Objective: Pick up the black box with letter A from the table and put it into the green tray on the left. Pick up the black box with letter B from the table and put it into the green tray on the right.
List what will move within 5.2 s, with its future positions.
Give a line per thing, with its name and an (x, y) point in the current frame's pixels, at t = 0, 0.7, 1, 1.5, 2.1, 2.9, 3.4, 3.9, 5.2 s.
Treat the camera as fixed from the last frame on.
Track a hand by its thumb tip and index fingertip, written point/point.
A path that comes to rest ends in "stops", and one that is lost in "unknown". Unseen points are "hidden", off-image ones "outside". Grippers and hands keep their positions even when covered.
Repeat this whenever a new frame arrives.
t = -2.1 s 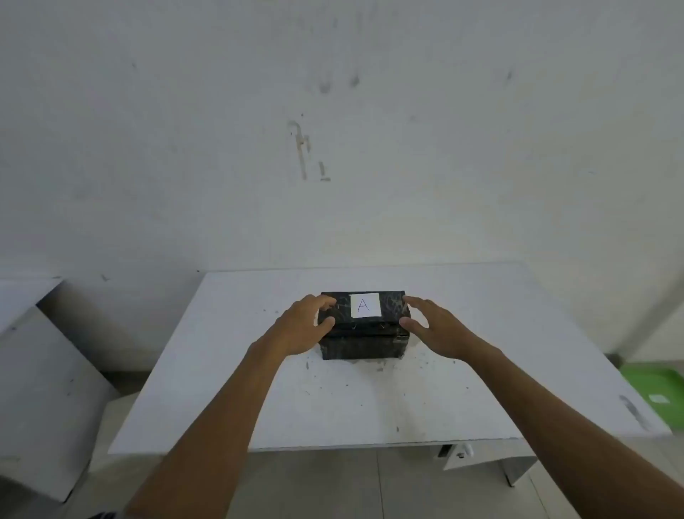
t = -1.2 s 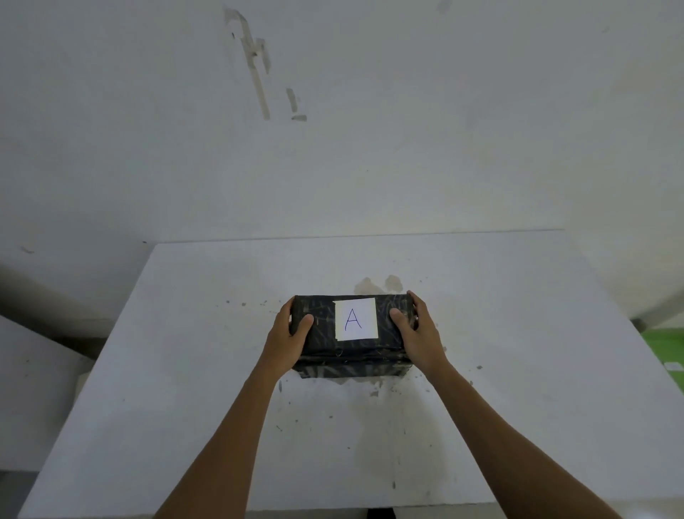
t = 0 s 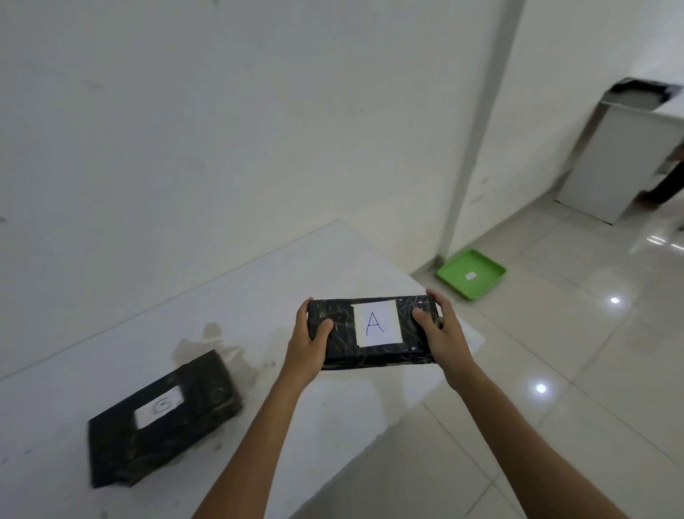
flat black box labeled A: (374, 331) (474, 236) (459, 207) (440, 205) (410, 286) (400, 314) stops
left hand: (328, 318)/(313, 299) (440, 232)/(420, 225) (430, 207)/(410, 205) (418, 209)/(400, 211) (396, 292)/(383, 291) (396, 310)/(390, 311) (410, 220)/(402, 221) (366, 304)/(345, 301) (87, 441)/(83, 420)
right hand: (416, 310)/(423, 292) (498, 219)/(500, 210) (477, 191)/(476, 185) (450, 191)/(446, 187) (419, 276)/(417, 268) (423, 294)/(421, 288) (423, 219)/(411, 216) (388, 261)/(364, 251) (199, 383)/(206, 348)

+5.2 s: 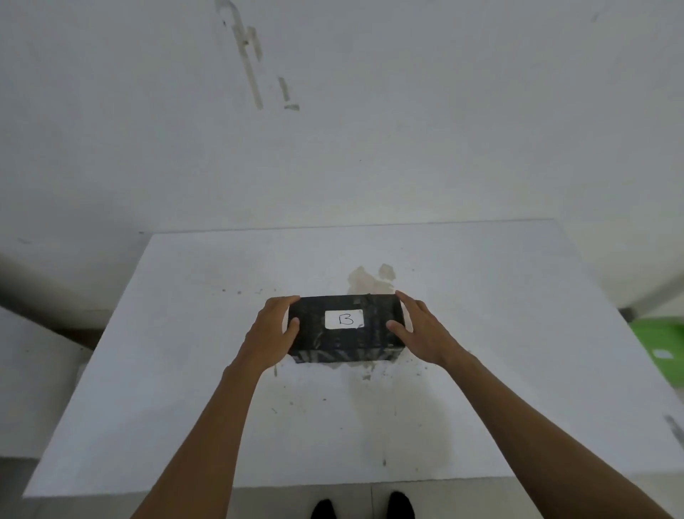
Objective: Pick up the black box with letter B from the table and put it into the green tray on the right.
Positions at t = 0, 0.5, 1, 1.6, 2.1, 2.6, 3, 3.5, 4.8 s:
thick black box labeled B: (346, 326) (347, 328) (372, 326) (629, 389) outside outside outside outside (676, 351)
left hand: (298, 318)/(297, 299) (311, 318)/(293, 294) (331, 302)/(325, 282) (593, 340)/(582, 312) outside outside outside outside (663, 346)/(639, 337)
right hand: (387, 321)/(398, 293) (380, 313)/(396, 290) (419, 308)/(424, 299) outside outside outside outside outside outside

